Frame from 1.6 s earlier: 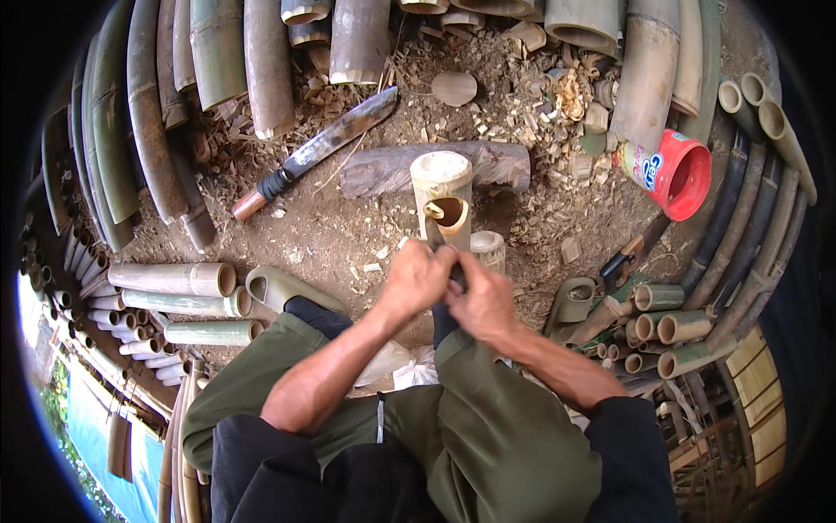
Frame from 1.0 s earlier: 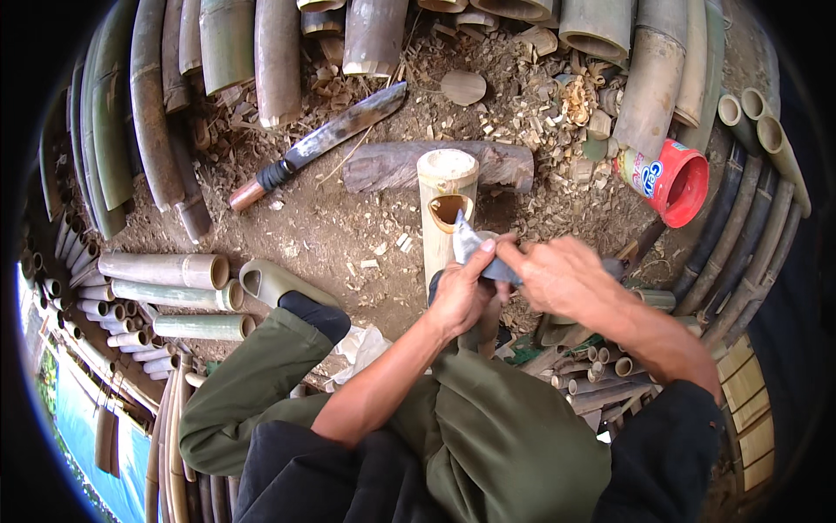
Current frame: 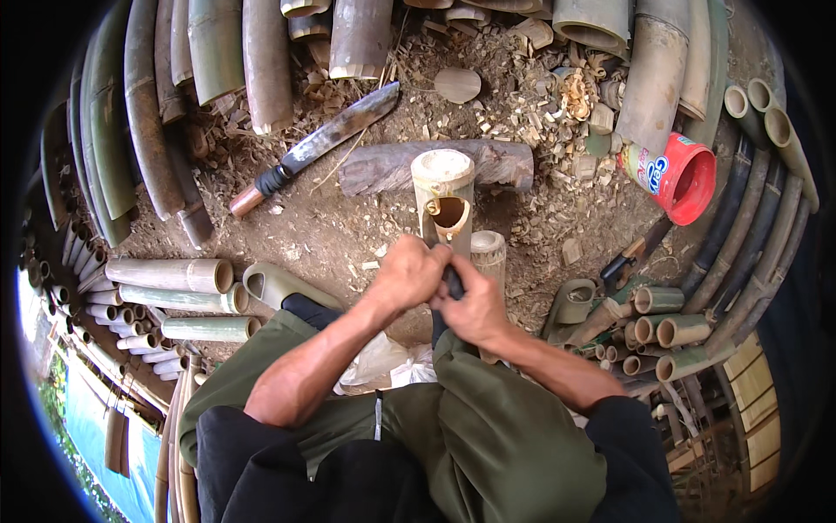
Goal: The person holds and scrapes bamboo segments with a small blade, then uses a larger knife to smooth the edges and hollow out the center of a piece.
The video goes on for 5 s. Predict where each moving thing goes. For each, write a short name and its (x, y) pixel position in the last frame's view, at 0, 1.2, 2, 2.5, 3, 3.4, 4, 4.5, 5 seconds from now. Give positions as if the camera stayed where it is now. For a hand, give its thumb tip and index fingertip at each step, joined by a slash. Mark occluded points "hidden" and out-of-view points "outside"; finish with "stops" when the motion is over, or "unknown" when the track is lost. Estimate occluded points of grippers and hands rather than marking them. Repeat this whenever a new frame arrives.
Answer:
curved carving knife with dark wooden handle: (451, 276) (501, 268) (502, 236) (487, 213) (506, 198) (492, 250) (387, 247) (389, 253) (434, 250)
left hand: (443, 247)/(443, 282) (483, 238)/(514, 240) (484, 214)/(507, 223) (465, 202)/(488, 214) (442, 202)/(471, 196) (497, 348)/(486, 275) (348, 276)/(338, 250) (357, 286)/(347, 266) (384, 239)/(374, 238)
right hand: (438, 284)/(441, 271) (518, 281)/(513, 257) (509, 252)/(507, 222) (491, 232)/(488, 215) (479, 236)/(475, 221) (481, 261)/(488, 254) (407, 216)/(381, 233) (395, 226)/(371, 250) (453, 223)/(420, 219)

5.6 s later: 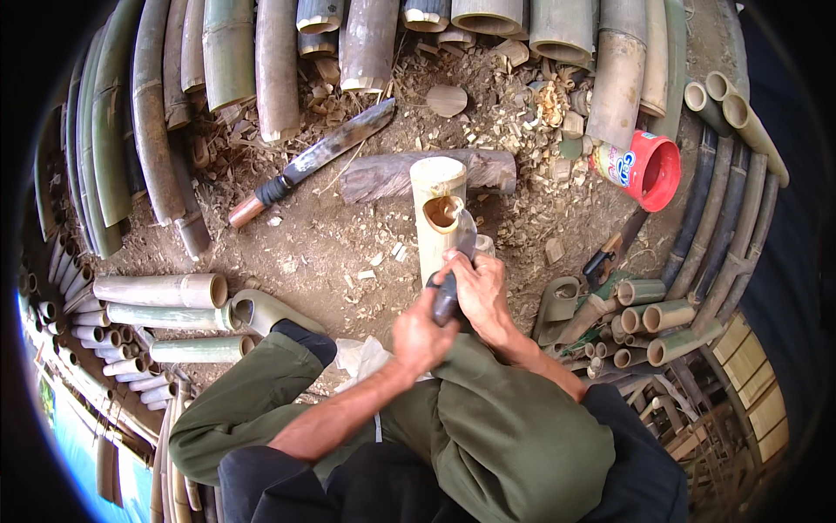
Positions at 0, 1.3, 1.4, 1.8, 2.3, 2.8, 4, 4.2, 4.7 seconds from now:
curved carving knife with dark wooden handle: (453, 273) (401, 278) (412, 284) (455, 270) (405, 277) (398, 270) (405, 168) (429, 229) (487, 255)
left hand: (453, 320)/(437, 293) (363, 301)/(368, 288) (387, 312)/(389, 292) (454, 316)/(437, 275) (355, 303)/(361, 283) (342, 282)/(353, 273) (418, 194)/(406, 193) (407, 236)/(390, 237) (496, 235)/(480, 267)
right hand: (449, 254)/(444, 263) (416, 263)/(402, 269) (424, 266)/(414, 274) (451, 245)/(446, 264) (421, 262)/(403, 270) (422, 258)/(398, 259) (469, 203)/(445, 196) (456, 211)/(433, 213) (487, 275)/(489, 247)

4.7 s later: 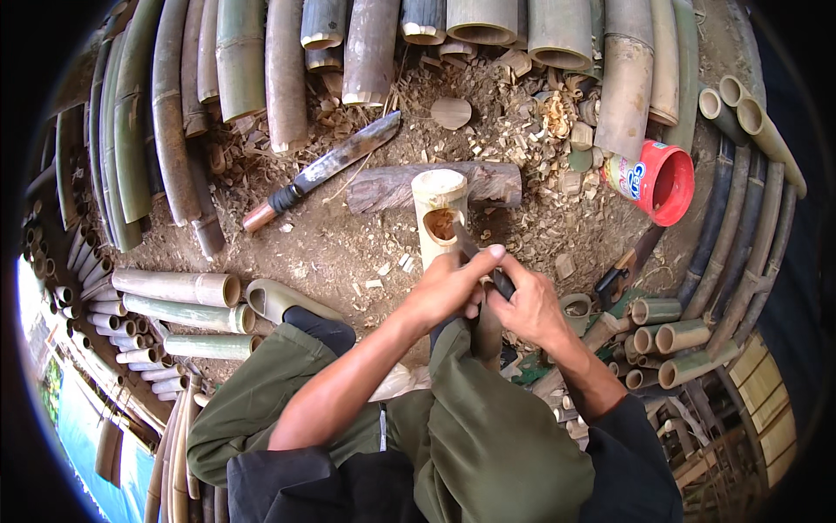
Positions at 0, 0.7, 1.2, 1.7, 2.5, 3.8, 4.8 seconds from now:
curved carving knife with dark wooden handle: (490, 268) (502, 254) (494, 201) (474, 281) (496, 277) (490, 265) (486, 191)
left hand: (497, 247)/(483, 279) (488, 233)/(493, 270) (438, 217)/(466, 213) (463, 265)/(479, 293) (480, 255)/(503, 251) (484, 242)/(488, 276) (430, 217)/(465, 213)
right hand: (489, 288)/(493, 260) (496, 263)/(500, 247) (481, 238)/(480, 233) (475, 289)/(476, 278) (515, 286)/(507, 264) (493, 278)/(486, 236) (473, 229)/(479, 219)

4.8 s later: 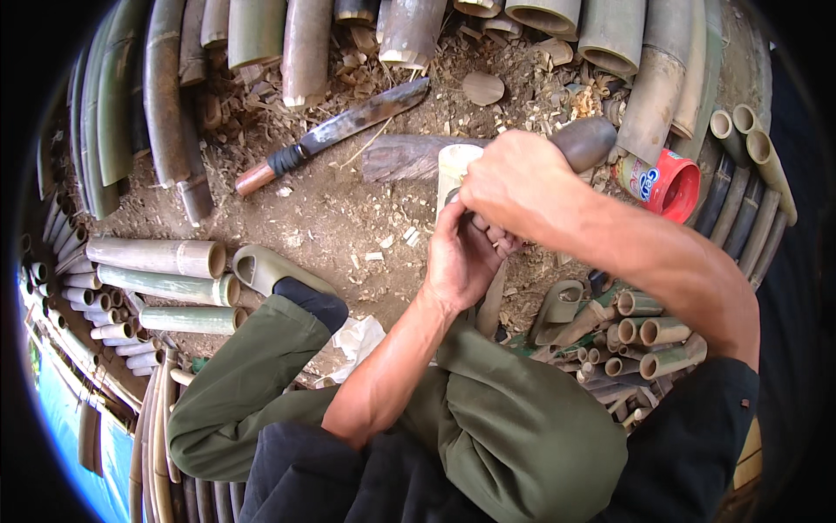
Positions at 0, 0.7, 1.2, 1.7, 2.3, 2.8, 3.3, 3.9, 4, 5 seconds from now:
curved carving knife with dark wooden handle: (516, 177) (403, 254) (452, 207) (408, 234) (468, 263) (425, 271) (419, 263) (435, 263) (425, 252) (536, 253)
left hand: (456, 196)/(492, 196) (398, 287)/(383, 261) (412, 197)/(406, 188) (344, 229)/(357, 217) (459, 307)/(445, 281) (375, 298)/(384, 272) (372, 289)/(380, 268) (433, 303)/(421, 265) (420, 291)/(408, 259) (527, 306)/(504, 271)
right hand: (499, 213)/(505, 204) (408, 229)/(399, 253) (483, 201)/(457, 190) (439, 233)/(414, 228) (466, 238)/(457, 251) (442, 260)/(426, 256) (442, 250)/(424, 251) (437, 248)/(427, 254) (425, 242)/(417, 248) (531, 272)/(527, 240)

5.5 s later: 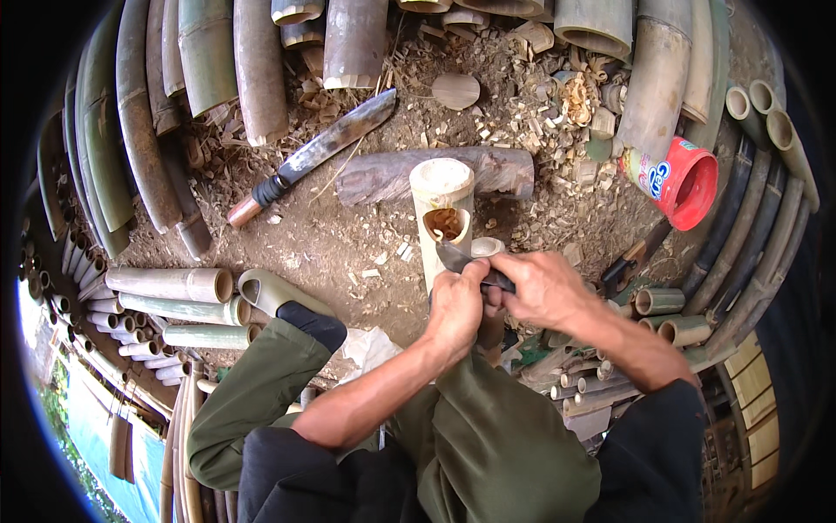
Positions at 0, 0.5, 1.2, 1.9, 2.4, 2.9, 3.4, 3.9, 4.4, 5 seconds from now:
curved carving knife with dark wooden handle: (491, 276) (460, 278) (505, 216) (583, 290) (539, 251) (562, 236) (484, 328) (471, 314) (496, 311) (470, 313)
left hand: (480, 258)/(493, 280) (458, 250)/(446, 273) (485, 274)/(497, 249) (455, 310)/(458, 256) (472, 245)/(432, 208) (468, 237)/(437, 201) (456, 253)/(443, 201) (473, 239)/(448, 202) (472, 247)/(441, 201) (459, 249)/(441, 202)
right hand: (501, 287)/(495, 269) (460, 291)/(460, 263) (490, 239)/(501, 227) (547, 283)/(561, 265) (496, 241)/(508, 222) (570, 207)/(571, 208) (462, 345)/(464, 338) (459, 333)/(455, 324) (477, 330)/(474, 323) (468, 339)/(456, 329)

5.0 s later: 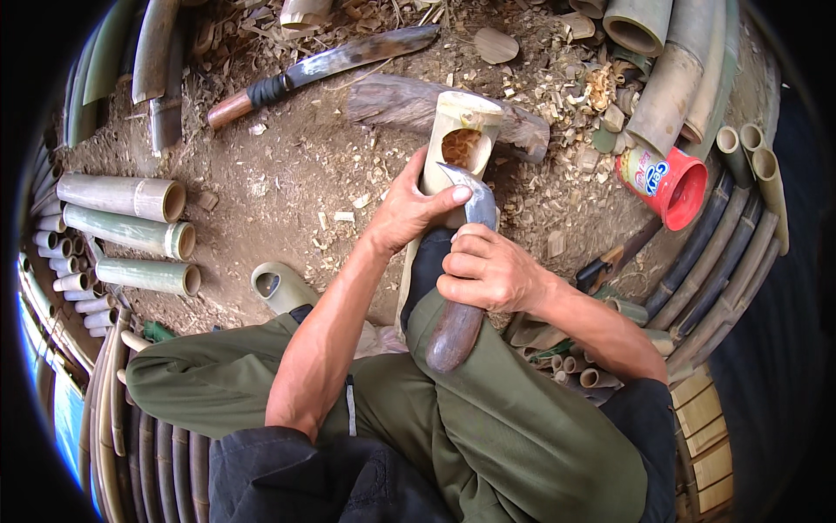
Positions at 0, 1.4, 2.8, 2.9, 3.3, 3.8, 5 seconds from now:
curved carving knife with dark wooden handle: (470, 261) (545, 125) (602, 158) (576, 162) (567, 179) stops
long grey-brown bamboo tube: (306, 12) (306, 12) outside hidden outside (138, 17) hidden
left hand: (469, 189)/(449, 149) (473, 171)/(439, 154) (336, 16)/(274, 6) (335, 15)/(284, 1) (322, 15)/(344, 22) (178, 47)/outside unknown
right hand: (460, 296)/(449, 281) (513, 128)/(523, 118) (572, 177)/(614, 164) (557, 185)/(593, 171) (512, 260)/(539, 242) (482, 278)/(509, 254) (477, 351)/(504, 322)

